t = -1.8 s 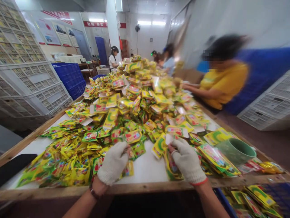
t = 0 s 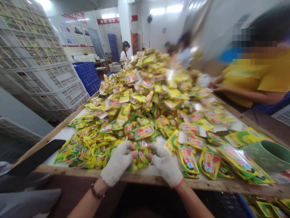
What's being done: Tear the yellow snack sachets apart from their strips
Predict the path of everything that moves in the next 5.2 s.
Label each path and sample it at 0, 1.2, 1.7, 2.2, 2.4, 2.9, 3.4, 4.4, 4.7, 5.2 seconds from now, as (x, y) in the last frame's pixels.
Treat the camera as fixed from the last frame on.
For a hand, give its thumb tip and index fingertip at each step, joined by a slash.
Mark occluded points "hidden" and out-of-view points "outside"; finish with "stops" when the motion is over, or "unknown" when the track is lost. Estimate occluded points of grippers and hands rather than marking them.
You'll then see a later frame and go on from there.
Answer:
small yellow-green snack box: hidden hidden (150, 153) (149, 154) (151, 155) (151, 149) (158, 157) (157, 160) (157, 160) (190, 153)
green snack sachet: (144, 154) (158, 144) (159, 147) (159, 150) (161, 153) (156, 146) hidden hidden hidden hidden
left hand: (138, 153)/(134, 152) (143, 147)/(146, 130) (144, 152)/(147, 144) (147, 150)/(149, 145) (145, 157)/(152, 146) (145, 151)/(148, 140) (152, 154)/(153, 146) (151, 148)/(150, 153) (146, 161)/(152, 158) (146, 146)/(148, 144)
right hand: (148, 154)/(144, 151) (155, 145)/(157, 140) unknown

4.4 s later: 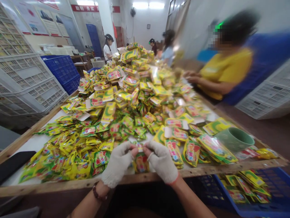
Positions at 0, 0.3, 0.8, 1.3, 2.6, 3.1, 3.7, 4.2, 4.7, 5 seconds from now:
small yellow-green snack box: (141, 161) (141, 162) (173, 148) (178, 149) stops
small yellow-green snack box: hidden hidden hidden hidden hidden (138, 139) (138, 150) (136, 154) (139, 152) (140, 151)
green snack sachet: hidden hidden (138, 149) (138, 148) (167, 138) (158, 145) (149, 151) (153, 151) (149, 149) hidden
left hand: (137, 148)/(137, 152) (133, 162)/(139, 157) (133, 146)/(136, 143) (128, 145)/(130, 150) (159, 141)/(156, 136) (131, 135)/(132, 142) (137, 159)/(133, 135) (133, 158)/(135, 144) stops
right hand: (144, 147)/(142, 150) (150, 159)/(140, 155) (174, 135)/(171, 137) (139, 148)/(136, 145) (168, 136)/(169, 130) unknown

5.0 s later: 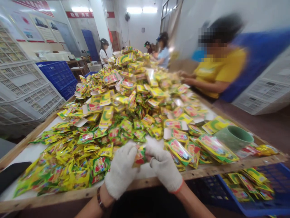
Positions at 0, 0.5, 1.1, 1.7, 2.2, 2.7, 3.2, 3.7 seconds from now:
small yellow-green snack box: (140, 156) (142, 163) (139, 166) (140, 168) (143, 165) (174, 150) (176, 154) (209, 188)
left hand: (133, 161)/(138, 149) (139, 158)/(140, 153) (136, 154)/(133, 149) (134, 157)/(137, 158) (136, 157)/(137, 151) (182, 143)/(183, 146) (184, 149)/(182, 146) unknown
right hand: (147, 157)/(143, 159) (149, 157)/(145, 155) (144, 153)/(142, 148) (143, 155)/(141, 158) (148, 159)/(146, 152) (181, 155)/(177, 151) (185, 157)/(183, 143) (222, 191)/(199, 165)

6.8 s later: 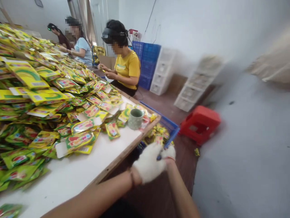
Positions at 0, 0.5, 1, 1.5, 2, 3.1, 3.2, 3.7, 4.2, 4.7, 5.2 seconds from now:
small yellow-green snack box: (112, 130) (112, 130) (125, 186) hidden hidden hidden hidden hidden hidden hidden hidden
small snack box with white flap: (78, 142) (78, 142) (78, 142) (69, 149) (35, 209) outside outside outside outside (33, 217) (35, 217)
yellow snack sachet: hidden hidden hidden hidden hidden (61, 148) (65, 146) (67, 146) (43, 170) (57, 182) (58, 190)
left hand: (170, 162)/(168, 153) (115, 213)/(119, 200) outside/(110, 215) outside/(58, 216) (35, 209)/(39, 183) (37, 173)/(37, 174) (50, 161)/(48, 158) (58, 157)/(58, 152) (21, 185)/(12, 195) outside/(26, 215) outside/(32, 206)
right hand: (162, 139)/(159, 135) (110, 141)/(112, 130) (146, 178)/(142, 165) (76, 157)/(64, 146) unknown

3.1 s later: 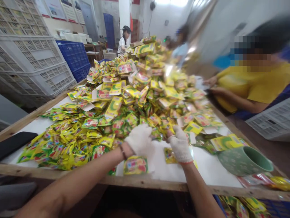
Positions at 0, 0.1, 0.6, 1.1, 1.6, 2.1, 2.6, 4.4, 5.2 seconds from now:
small snack box with white flap: (135, 165) (135, 165) (135, 165) (135, 165) (141, 158) (144, 160) (146, 160) (145, 153) (147, 166)
yellow snack sachet: (169, 131) (171, 131) (173, 133) (160, 139) (163, 154) (160, 159) (156, 158) hidden hidden
left hand: (151, 136)/(149, 135) (155, 132)/(154, 129) (159, 133)/(159, 129) (157, 141)/(150, 142) (140, 165)/(140, 154) (144, 166)/(145, 153) (147, 166)/(150, 150) (142, 162)/(143, 145) (147, 157)/(147, 153)
right hand: (165, 131)/(167, 130) (166, 131)/(169, 130) (169, 131)/(171, 131) (159, 140)/(160, 136) (161, 150)/(161, 149) (158, 156)/(159, 155) (154, 156)/(152, 154) unknown

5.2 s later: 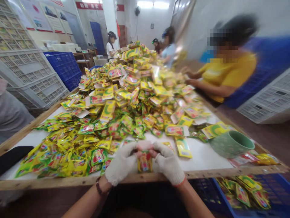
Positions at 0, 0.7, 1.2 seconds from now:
right hand: (150, 150)/(149, 150) (150, 148)/(150, 156) (151, 150)/(149, 151)

